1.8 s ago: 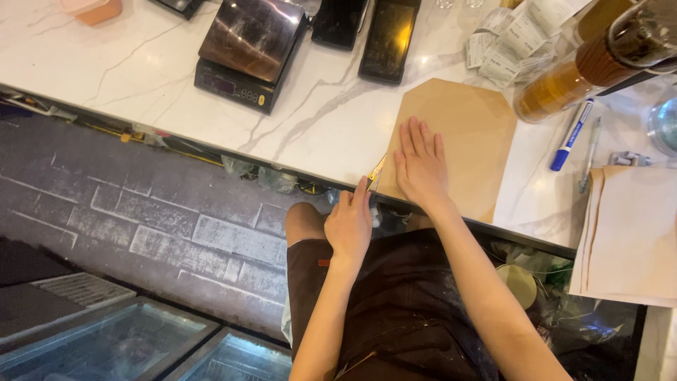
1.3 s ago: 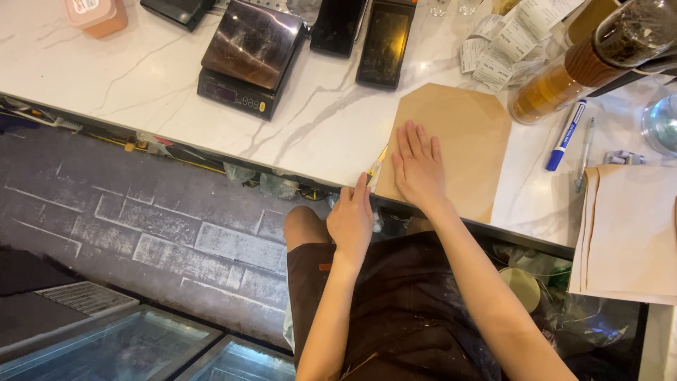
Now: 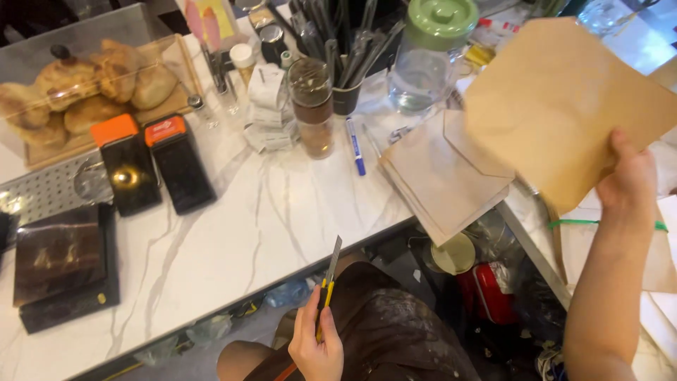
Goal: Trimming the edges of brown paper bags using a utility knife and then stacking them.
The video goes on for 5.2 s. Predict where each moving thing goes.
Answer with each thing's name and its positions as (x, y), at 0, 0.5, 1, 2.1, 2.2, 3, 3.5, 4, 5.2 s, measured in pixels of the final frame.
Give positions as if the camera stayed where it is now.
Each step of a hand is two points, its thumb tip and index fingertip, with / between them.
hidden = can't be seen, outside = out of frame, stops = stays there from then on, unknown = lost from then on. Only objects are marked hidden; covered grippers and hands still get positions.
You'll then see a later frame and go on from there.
yellow utility knife: (328, 286) (358, 270) (356, 275) (349, 257) (355, 254) (286, 257) (264, 274) (266, 269) (263, 306)
brown paper bag: (561, 109) (603, 95) (603, 95) (603, 95) (603, 95) hidden hidden hidden hidden
brown paper bag: (446, 175) (446, 175) (457, 173) (412, 161) (429, 157) (428, 186) (309, 210) stops
brown paper bag: hidden hidden hidden (409, 236) (410, 238) (461, 169) stops
left hand: (324, 307)/(314, 288) (351, 293)/(344, 273) (352, 294)/(345, 274) (362, 261)/(355, 263) (369, 259)/(363, 269) (311, 248)/(315, 237) (286, 270)/(280, 265) (290, 262)/(280, 254) (269, 328)/(261, 319)
right hand: (618, 130)/(615, 115) (565, 134)/(587, 121) (447, 151)/(455, 107) (405, 149)/(419, 132) (411, 156)/(422, 139) (425, 172)/(428, 156) (296, 264)/(275, 238) (307, 272)/(284, 247) (290, 270)/(268, 243)

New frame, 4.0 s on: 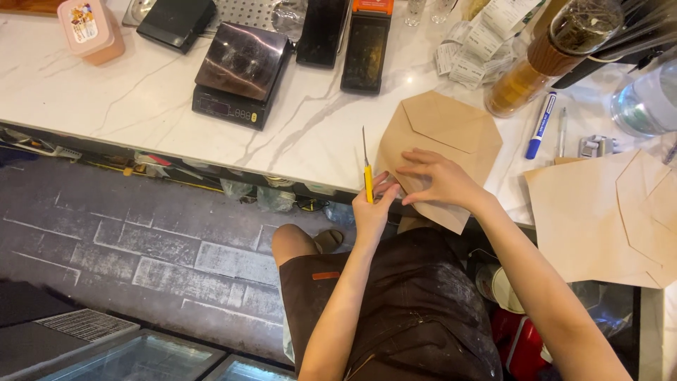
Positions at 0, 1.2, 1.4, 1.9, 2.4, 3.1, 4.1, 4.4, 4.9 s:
yellow utility knife: (368, 178) (356, 205) (353, 196) (354, 195) (353, 190) (358, 179) (357, 176) (357, 173) (358, 170)
brown paper bag: (440, 159) (436, 158) (436, 157) (435, 153) (434, 146) stops
left hand: (395, 187)/(386, 174) (349, 225)/(348, 213) (346, 214)/(346, 202) (347, 211)/(345, 198) (348, 203)/(345, 196) (353, 193)/(350, 185) (354, 186)/(352, 180) (356, 183)/(353, 177) (358, 178)/(356, 172)
right hand: (407, 205)/(400, 171) (386, 193)/(386, 157) (381, 196)/(384, 160) (380, 162)/(389, 138) (387, 155)/(387, 136) (389, 153)/(389, 143) (394, 153)/(394, 131) stops

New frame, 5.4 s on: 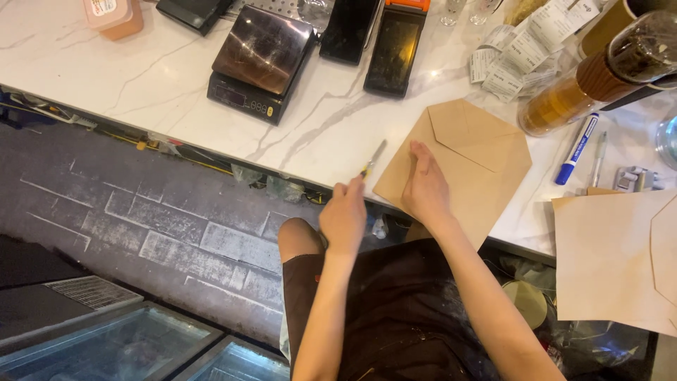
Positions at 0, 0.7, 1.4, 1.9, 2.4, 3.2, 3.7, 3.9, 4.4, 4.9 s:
yellow utility knife: (367, 169) (350, 221) (389, 221) (411, 219) (403, 203) (416, 196) (372, 240) (378, 243) (366, 221) (365, 217)
brown paper bag: (458, 171) (457, 174) (482, 164) (484, 157) (456, 167) (456, 171) (455, 168) stops
left hand: (360, 188)/(362, 180) (340, 238)/(338, 226) (417, 225)/(393, 201) (435, 231)/(414, 207) (430, 228)/(392, 189) (406, 204)/(404, 197) (359, 260)/(356, 242) (365, 262)/(364, 244) (359, 235)/(355, 219) (357, 233)/(354, 217)
right hand: (416, 169)/(417, 146) (390, 203)/(403, 176) (512, 171)/(511, 156) (518, 194)/(533, 183) (467, 215)/(496, 207) (461, 222)/(497, 195) (434, 218)/(429, 191) (429, 219)/(427, 191) (415, 217)/(432, 197) (397, 170)/(405, 142)

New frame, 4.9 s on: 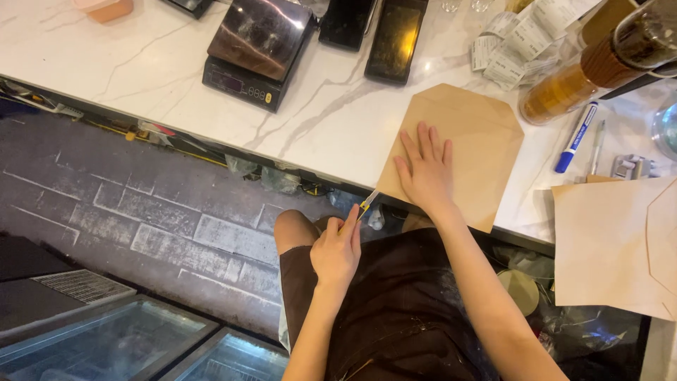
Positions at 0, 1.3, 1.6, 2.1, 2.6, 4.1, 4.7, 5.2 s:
yellow utility knife: (365, 206) (376, 169) (376, 168) (344, 178) (377, 250) (490, 285) (472, 281) (481, 288)
brown paper bag: (453, 155) (453, 153) (453, 153) (461, 155) (489, 162) outside stops
brown paper bag: (622, 246) (622, 246) (622, 246) (622, 246) (622, 246) (608, 252) (627, 261) (630, 261)
left hand: (357, 223)/(354, 206) (369, 184)/(368, 166) (370, 183)/(368, 166) (341, 194)/(334, 177) (387, 250)/(384, 235) (492, 291)/(493, 278) (474, 289)/(475, 275) (482, 295)/(482, 282)
right hand: (397, 160)/(406, 132) (404, 156)/(408, 129) (403, 155)/(409, 129) (392, 192)/(413, 139) (481, 208)/(473, 181) (641, 273)/outside (662, 267)/outside (640, 251)/outside

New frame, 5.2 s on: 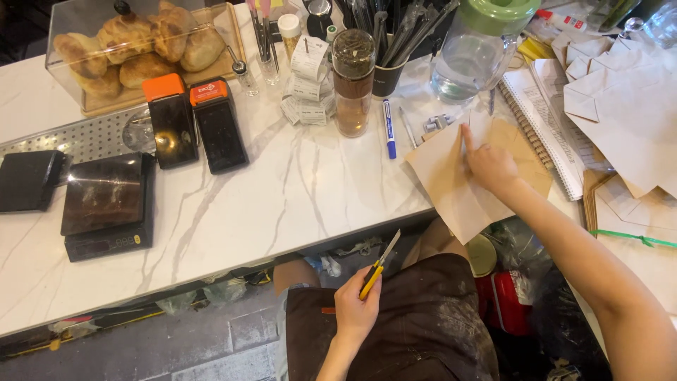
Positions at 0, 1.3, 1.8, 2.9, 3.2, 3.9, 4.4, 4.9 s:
yellow utility knife: (376, 272) (275, 280) (287, 275) (294, 242) (273, 270) (273, 259) (269, 260) (266, 250)
brown paper bag: (476, 175) (326, 188) (323, 186) stops
left hand: (378, 277)/(374, 266) (285, 282)/(282, 273) (295, 277)/(295, 268) (300, 244)/(301, 247) (272, 289)/(263, 285) (275, 274)/(266, 270) (270, 277)/(261, 273) (267, 266)/(258, 261)
right hand: (476, 164)/(470, 124) (317, 245)/(302, 213) (323, 236)/(305, 211) (324, 232)/(303, 211) (305, 232)/(292, 205) (318, 231)/(302, 214) (278, 217)/(277, 188) (279, 214)/(275, 187)

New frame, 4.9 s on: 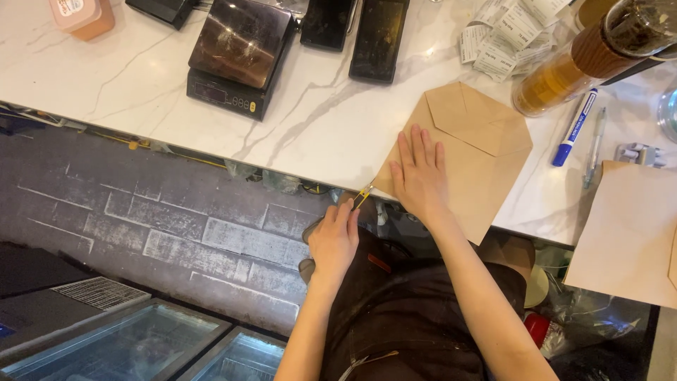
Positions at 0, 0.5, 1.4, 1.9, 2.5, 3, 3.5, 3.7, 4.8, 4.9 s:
yellow utility knife: (363, 196) (368, 182) (372, 174) (346, 177) (337, 217) (389, 208) (381, 202) (371, 184) (378, 235) (379, 237)
left hand: (356, 211)/(350, 201) (362, 196)/(356, 188) (368, 187)/(362, 179) (344, 193)/(336, 186) (337, 228)/(330, 218) (403, 219)/(388, 200) (397, 213)/(394, 216) (385, 197)/(381, 197) (367, 253)/(361, 241) (366, 255)/(362, 243)
right hand: (393, 165)/(404, 134) (396, 163)/(409, 132) (396, 163)/(411, 134) (380, 181)/(418, 135) (459, 193)/(453, 182) (453, 222)/(456, 208) (440, 224)/(440, 190) (429, 223)/(425, 188) (428, 209)/(430, 202) (428, 206)/(430, 198)

